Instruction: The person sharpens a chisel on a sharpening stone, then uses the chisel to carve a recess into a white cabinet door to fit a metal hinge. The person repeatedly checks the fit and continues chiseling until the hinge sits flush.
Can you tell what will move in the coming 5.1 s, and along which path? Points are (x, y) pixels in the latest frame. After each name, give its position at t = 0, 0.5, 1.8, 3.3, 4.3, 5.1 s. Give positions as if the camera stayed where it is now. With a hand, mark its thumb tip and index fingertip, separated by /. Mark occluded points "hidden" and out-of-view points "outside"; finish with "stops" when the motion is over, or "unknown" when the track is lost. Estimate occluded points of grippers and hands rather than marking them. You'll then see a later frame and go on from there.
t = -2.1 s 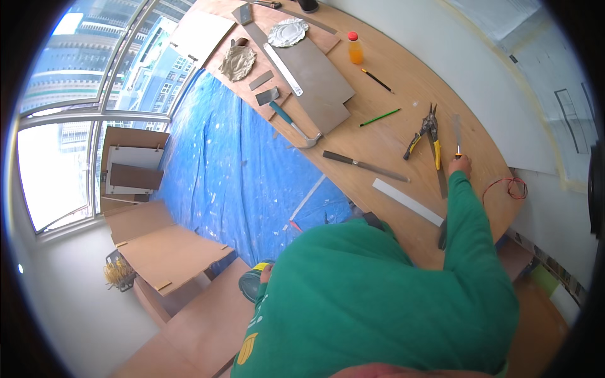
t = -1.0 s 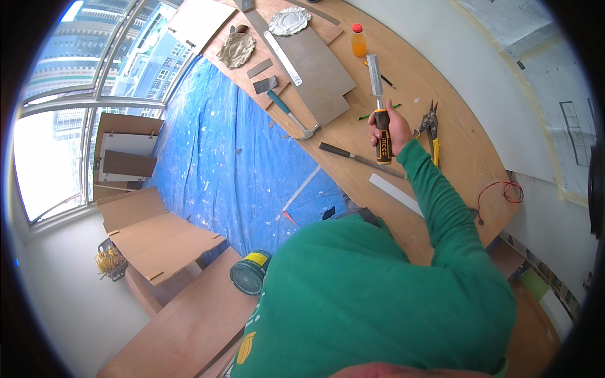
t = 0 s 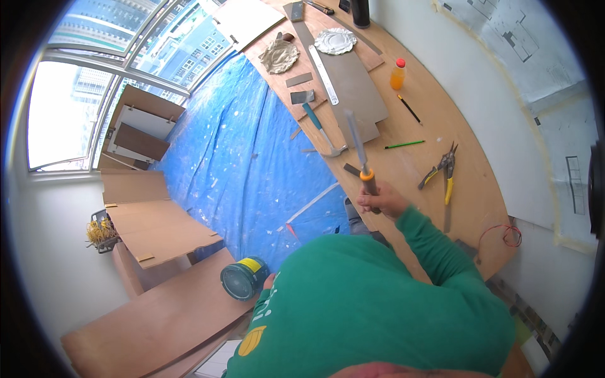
chisel with black and orange handle: (365, 167) (341, 175) (193, 121) (188, 34) (172, 40) (176, 39)
left hand: (280, 274)/(277, 273) (272, 266)/(272, 269) (162, 113)/(170, 104) (181, 16)/(188, 18) (168, 25)/(174, 25) (173, 25)/(180, 21)
right hand: (356, 200)/(367, 201) (325, 193)/(334, 191) (188, 134)/(201, 144) (188, 43)/(198, 50) (171, 47)/(182, 55) (174, 46)/(182, 54)

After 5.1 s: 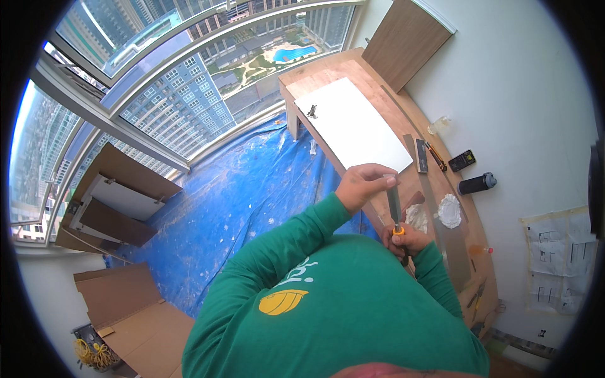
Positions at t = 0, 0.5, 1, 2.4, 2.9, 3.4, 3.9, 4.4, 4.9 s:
left hand: (391, 180)/(395, 173) (390, 177)/(391, 168) (387, 174)/(388, 166) (388, 175)/(396, 162) (389, 173)/(395, 161) (389, 174)/(393, 162) (390, 174)/(390, 163) (389, 175)/(389, 163) (388, 173)/(388, 171)

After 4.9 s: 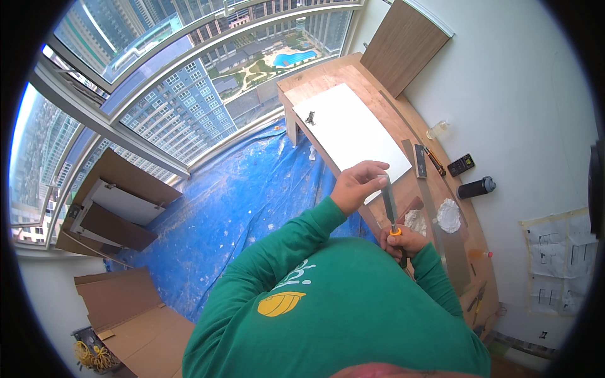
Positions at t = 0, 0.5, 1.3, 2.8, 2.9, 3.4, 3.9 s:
chisel with black and orange handle: (393, 223) (393, 224) (390, 223) (379, 213) stops
left hand: (384, 181)/(384, 179) (379, 179)/(380, 180) (373, 171)/(379, 170) (358, 178)/(362, 177) (358, 175)/(361, 176) (353, 170)/(355, 178) (349, 168)/(357, 175)
right hand: (389, 238)/(385, 248) (389, 240)/(385, 248) (385, 239)/(384, 247) (375, 232)/(381, 226) stops

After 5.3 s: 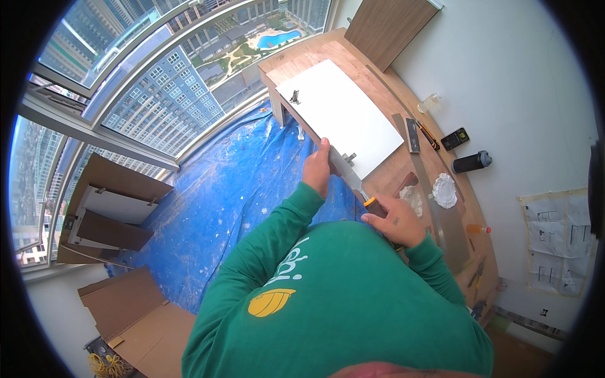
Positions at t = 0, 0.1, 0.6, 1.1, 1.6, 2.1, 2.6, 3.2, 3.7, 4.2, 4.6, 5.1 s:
chisel with black and orange handle: (365, 197) (365, 197) (363, 200) (362, 200) (362, 200) (353, 201) (365, 203) (380, 213) (419, 230) (431, 252) (425, 248) (458, 245)
dark gray sandpaper piece: hidden hidden hidden hidden hidden (428, 250) (428, 250) (428, 250) (428, 250) (428, 250) (428, 250) (430, 234)
left hand: (323, 140)/(338, 150) (323, 139)/(338, 151) (331, 148)/(336, 156) (323, 148)/(333, 157) (319, 149)/(332, 157) (304, 149)/(319, 157) (326, 178)/(338, 151) (347, 184)/(361, 156) (326, 200)/(332, 185) (302, 233)/(294, 233) (350, 237)/(343, 232) (437, 243)/(455, 242)
right hand: (364, 218)/(373, 209) (364, 219)/(373, 210) (364, 221)/(372, 211) (363, 221)/(370, 211) (363, 221)/(369, 211) (361, 223)/(367, 212) (364, 225)/(370, 220) (376, 234)/(382, 231) (411, 238)/(417, 234) (426, 251)/(426, 250) (425, 250)/(425, 246) (451, 245)/(451, 246)

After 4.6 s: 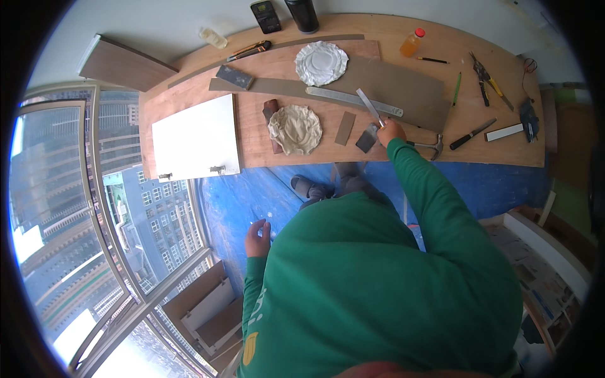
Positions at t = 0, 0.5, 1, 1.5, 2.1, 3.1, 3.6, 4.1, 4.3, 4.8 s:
chisel with black and orange handle: (382, 124) (371, 115) (370, 113) (322, 148) (308, 153) (307, 159) (305, 163) (313, 145) (315, 152) (354, 172)
dark gray sandpaper piece: (367, 139) (345, 127) (268, 120) (265, 136) (271, 135) (265, 131) (264, 134) (269, 134) (269, 136) (257, 133)
left hand: (267, 223)/(265, 221) (320, 163)/(338, 137) (252, 138)/(264, 117) (240, 165)/(250, 135) (218, 169)/(245, 137) (221, 162)/(248, 132) (221, 162)/(247, 129) (226, 164)/(253, 130) (229, 164)/(255, 131) (243, 154)/(209, 140)
right hand: (382, 127)/(382, 121) (358, 130)/(360, 129) (356, 116)/(343, 96) (310, 148)/(287, 114) (323, 160)/(283, 142) (319, 165)/(283, 147) (314, 173)/(280, 154) (317, 156)/(286, 137) (319, 155)/(292, 137) (337, 141)/(317, 159)

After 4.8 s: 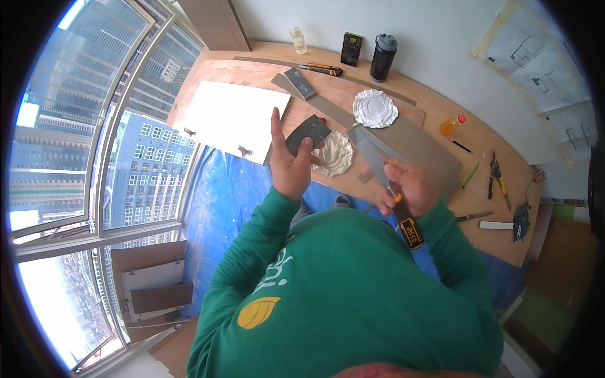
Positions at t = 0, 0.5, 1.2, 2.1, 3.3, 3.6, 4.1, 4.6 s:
dark gray sandpaper piece: (308, 135) (328, 139) (353, 128) (336, 119) (335, 119) (334, 120) (338, 123) (347, 132)
left hand: (307, 140)/(283, 113) (328, 149)/(330, 139) (339, 136)/(343, 147) (343, 160)/(342, 133) (339, 162)/(341, 135) (338, 162)/(340, 135) (339, 153)/(339, 142) (327, 134)/(339, 147)
right hand: (390, 163)/(366, 171) (384, 170)/(362, 178) (377, 175)/(357, 182) (378, 173)/(357, 181) (376, 173)/(355, 180) stops

